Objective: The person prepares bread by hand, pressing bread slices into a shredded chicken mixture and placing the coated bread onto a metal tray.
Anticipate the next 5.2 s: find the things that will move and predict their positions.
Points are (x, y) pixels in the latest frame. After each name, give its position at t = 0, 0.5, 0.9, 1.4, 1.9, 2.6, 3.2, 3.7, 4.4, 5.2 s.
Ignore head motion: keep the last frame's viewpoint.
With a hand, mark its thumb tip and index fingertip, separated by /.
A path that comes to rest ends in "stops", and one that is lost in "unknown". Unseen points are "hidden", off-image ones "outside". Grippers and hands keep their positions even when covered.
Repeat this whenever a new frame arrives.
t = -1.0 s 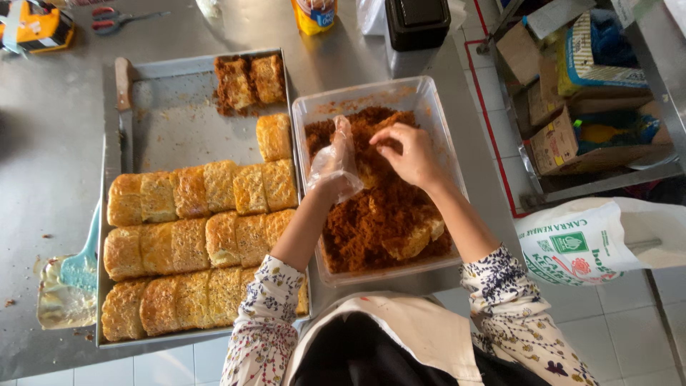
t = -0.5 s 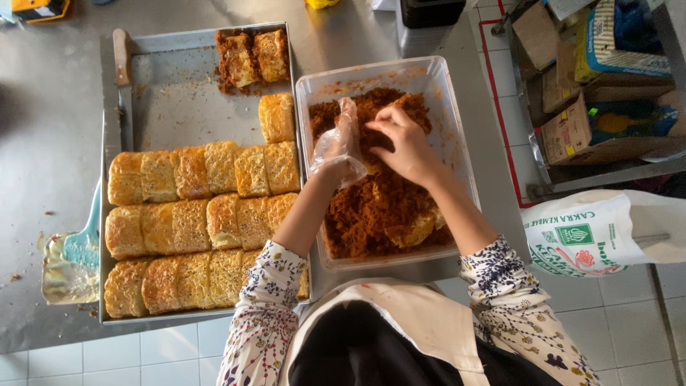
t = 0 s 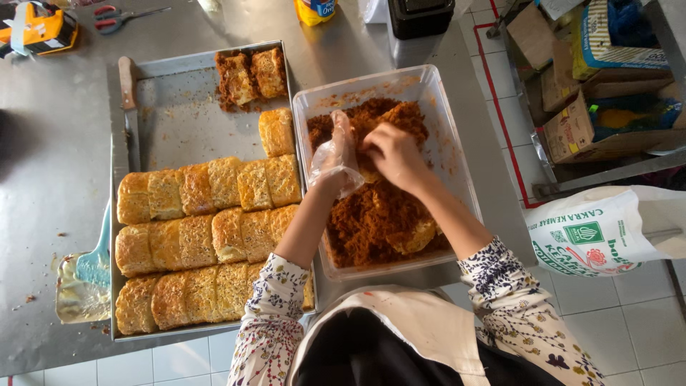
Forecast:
left hand: (337, 114)/(365, 135) (332, 126)/(360, 113) (331, 140)/(356, 117) (323, 141)/(350, 120) (376, 150)/(360, 122) (362, 136)/(360, 141) (346, 125)/(360, 121) (346, 121)/(355, 118) (343, 122)/(358, 136) (335, 132)/(352, 119)
right hand: (367, 152)/(363, 145) (383, 156)/(372, 149) (383, 166)/(373, 148) (364, 169)/(360, 159) (381, 127)/(377, 123) (384, 124)/(379, 122) (374, 131)/(371, 124) (376, 157)/(370, 143) (366, 170)/(361, 160) (383, 151)/(383, 145)

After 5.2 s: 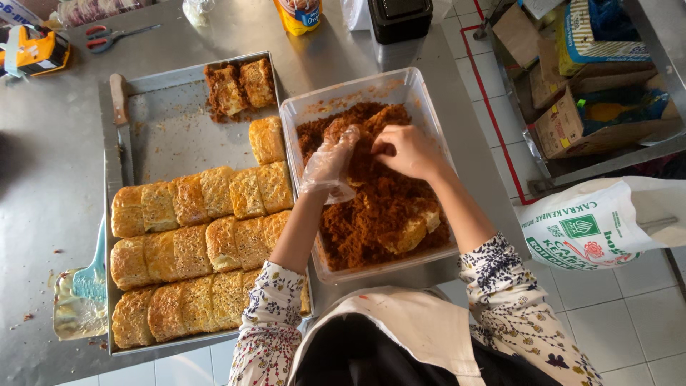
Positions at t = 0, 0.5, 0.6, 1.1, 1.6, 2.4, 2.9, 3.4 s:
bread roll slice coated in shredded chicken: (388, 117) (388, 117) (388, 117) (388, 117) (388, 117) (388, 117) (377, 136) (379, 141)
clump of shredded chicken: (346, 134) (346, 134) (345, 132) (346, 131) (348, 132) (344, 133) (346, 136) (360, 143)
left hand: (329, 139)/(345, 125) (331, 153)/(338, 121) (331, 163)/(344, 128) (374, 161)/(366, 133) (362, 153)/(350, 123) (338, 134)/(356, 131) (343, 131)/(336, 116) (346, 176)/(355, 119)
right hand: (375, 156)/(375, 150) (356, 141)/(357, 134) (357, 140)/(354, 133) (369, 139)/(358, 136) (376, 141)/(376, 139) (366, 171)/(372, 162) (370, 172)/(378, 102) (367, 176)/(385, 91)

